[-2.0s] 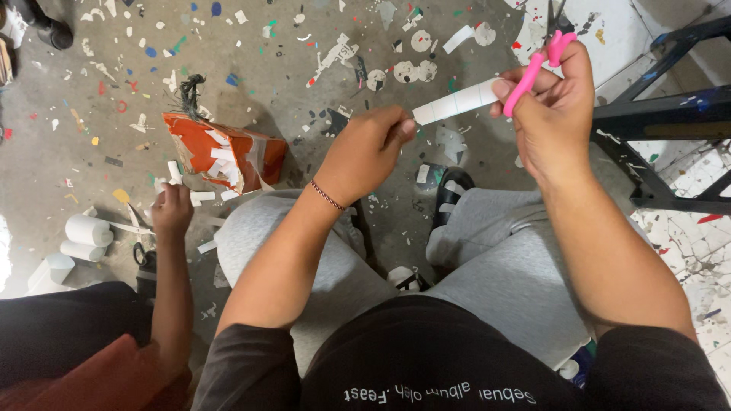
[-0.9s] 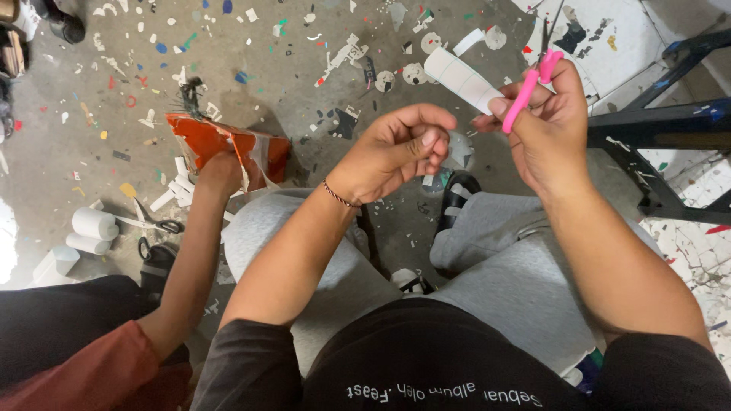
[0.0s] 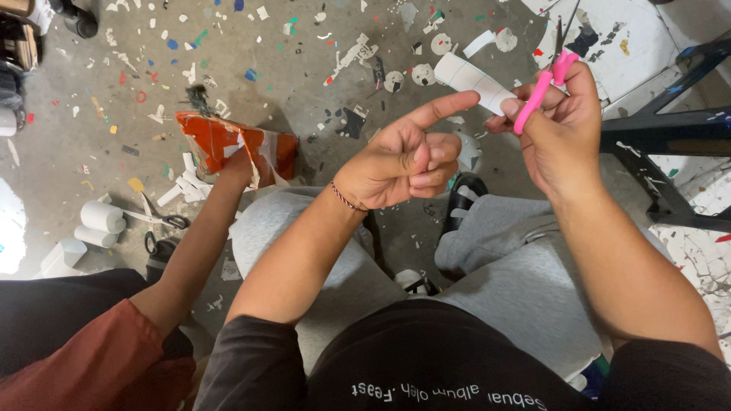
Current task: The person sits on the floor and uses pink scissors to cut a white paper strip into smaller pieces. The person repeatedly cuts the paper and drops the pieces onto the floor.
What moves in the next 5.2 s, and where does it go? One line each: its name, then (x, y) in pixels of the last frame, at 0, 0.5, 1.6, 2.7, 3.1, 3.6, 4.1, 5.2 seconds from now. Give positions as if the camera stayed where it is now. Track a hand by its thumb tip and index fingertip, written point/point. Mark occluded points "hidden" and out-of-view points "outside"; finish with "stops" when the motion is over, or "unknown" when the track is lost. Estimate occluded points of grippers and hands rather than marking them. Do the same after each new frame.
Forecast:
left hand: (419, 154)/(473, 100) (424, 135)/(473, 102) (434, 148)/(458, 101) (435, 144)/(455, 145) (436, 154)/(454, 134) (434, 145)/(447, 141) (430, 128)/(443, 145) (437, 142)/(448, 145)

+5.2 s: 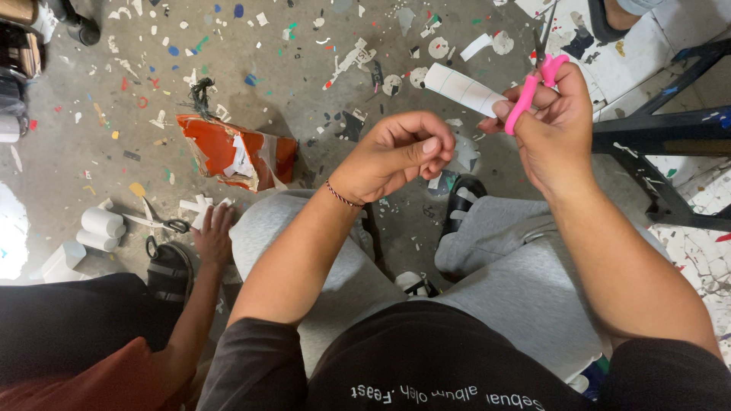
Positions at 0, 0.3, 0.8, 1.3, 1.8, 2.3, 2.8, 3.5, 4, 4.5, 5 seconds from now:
pink-handled scissors: (538, 69) (539, 69) (543, 67) (536, 71) (542, 69) (532, 77) (501, 97) (491, 106) (450, 144) stops
white paper strip: (464, 90) (464, 90) (468, 88) (461, 93) (466, 89) (456, 92) (436, 93) (439, 75) (430, 69) stops
left hand: (433, 142)/(444, 145) (427, 134)/(427, 147) (394, 92)/(388, 128) (427, 110)/(423, 115) (421, 110)/(414, 105) (459, 139)/(451, 122) (443, 124)/(437, 123) (438, 118)/(434, 116) (430, 112)/(425, 110) stops
right hand: (502, 105)/(532, 76) (501, 105)/(533, 76) (506, 102)/(535, 73) (499, 105)/(530, 81) (503, 102)/(536, 78) (496, 110)/(520, 89) (473, 132)/(490, 106) (462, 145)/(463, 119) (444, 180)/(438, 175) stops

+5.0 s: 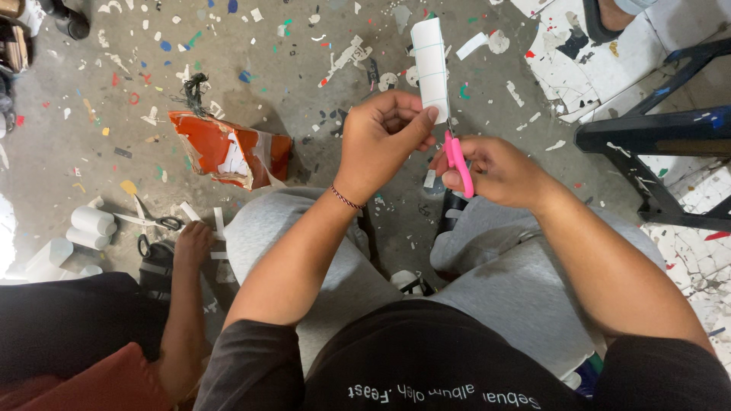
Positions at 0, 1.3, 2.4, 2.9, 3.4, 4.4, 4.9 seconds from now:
white paper strip: (431, 71) (430, 71) (419, 87) (418, 91) (422, 94) (424, 96) (425, 101)
left hand: (431, 113)/(427, 111) (431, 116)/(428, 112) (424, 110)/(419, 118) (428, 115)/(422, 122) (431, 117)/(426, 125) (432, 119)/(428, 126) (432, 123)/(432, 127)

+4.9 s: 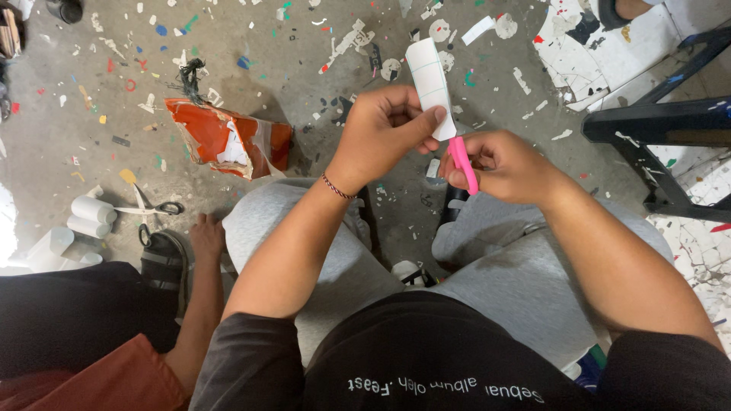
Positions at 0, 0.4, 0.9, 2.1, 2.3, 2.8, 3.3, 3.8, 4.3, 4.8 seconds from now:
pink-handled scissors: (456, 142) (458, 141) (456, 145) (462, 145) (462, 145) (463, 140) (464, 137) (465, 131) (462, 134) (484, 119)
white paper strip: (431, 89) (434, 92) (429, 96) (440, 113) (441, 113) (445, 122) (448, 128) (441, 127) (421, 111) (404, 99)
left hand: (438, 113)/(437, 116) (440, 115)/(439, 119) (430, 96)/(429, 109) (440, 113)/(442, 119) (439, 113)/(441, 120) (444, 122)/(444, 131) (448, 126)/(447, 136) (437, 117)/(439, 133) (417, 97)/(425, 115) (397, 80)/(408, 100)
right hand: (452, 179)/(447, 176) (453, 179)/(451, 177) (451, 182)/(448, 181) (455, 175)/(443, 168) (451, 173)/(441, 167) (456, 168)/(441, 162) (459, 166)/(445, 166) (464, 167)/(447, 169) (465, 176)/(450, 171) (498, 143)/(514, 107)

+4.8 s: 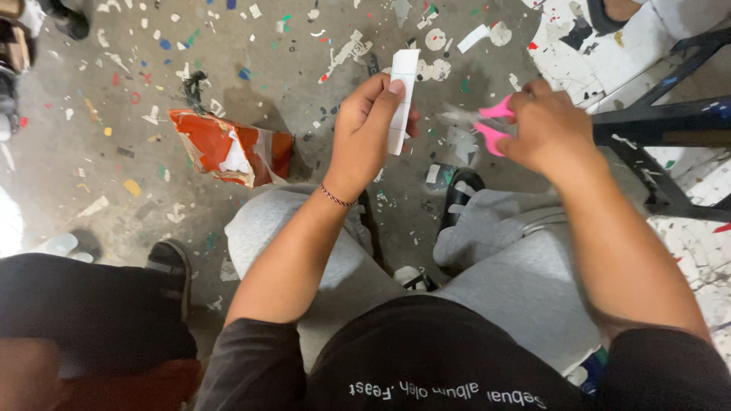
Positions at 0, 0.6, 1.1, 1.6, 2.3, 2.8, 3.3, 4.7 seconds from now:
pink-handled scissors: (482, 120) (477, 112) (483, 107) (469, 121) (490, 101) (475, 120) (465, 138) (486, 107)
white paper strip: (402, 100) (411, 97) (396, 89) (422, 105) (423, 101) (441, 106) (446, 134) (436, 108)
left hand: (395, 82)/(406, 101) (404, 86)/(429, 80) (391, 78)/(411, 75) (422, 95)/(435, 102) (424, 96)/(421, 103) (443, 116)/(441, 112) (437, 108)/(442, 126) (435, 111)/(434, 93)
right hand: (497, 144)/(512, 107) (467, 152)/(483, 109) (472, 136)/(492, 113) (460, 165)/(470, 128) (468, 140)/(478, 110) (471, 161)/(461, 155) (457, 176)/(443, 161) (465, 147)/(467, 144)

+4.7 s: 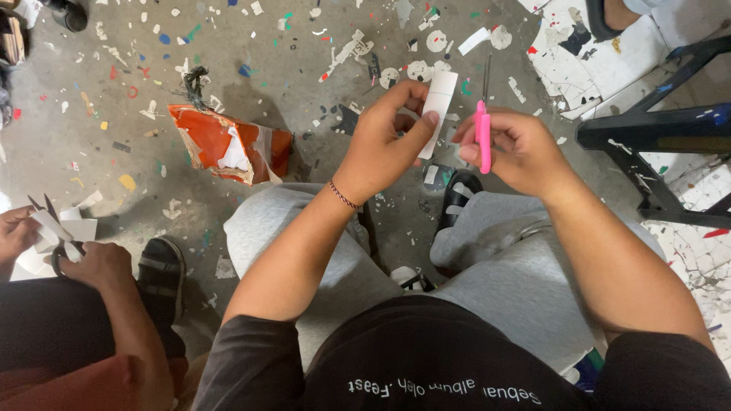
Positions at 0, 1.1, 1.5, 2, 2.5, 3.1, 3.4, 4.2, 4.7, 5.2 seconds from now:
pink-handled scissors: (483, 114) (496, 107) (489, 107) (465, 124) (453, 141) (452, 141) (452, 140) (451, 144) (456, 141) (453, 150)
white paper strip: (435, 114) (454, 92) (451, 94) (435, 68) (432, 68) (430, 69) (430, 67) (434, 70) (415, 76) (426, 82)
left hand: (434, 117)/(432, 100) (454, 125)/(452, 120) (447, 128)/(443, 123) (430, 107)/(434, 115) (434, 111)/(430, 117) (433, 111)/(430, 117) (433, 111)/(430, 117) (434, 109)/(431, 115) (424, 107)/(426, 113) (433, 114)/(435, 116)
right hand: (463, 153)/(465, 150) (468, 128)/(467, 122) (464, 137)/(466, 130) (456, 159)/(448, 157) (446, 178)/(439, 172) (445, 181)/(444, 179) (443, 179)/(442, 178) (450, 185)/(445, 182) (454, 182)/(446, 178) (456, 195)/(445, 184)

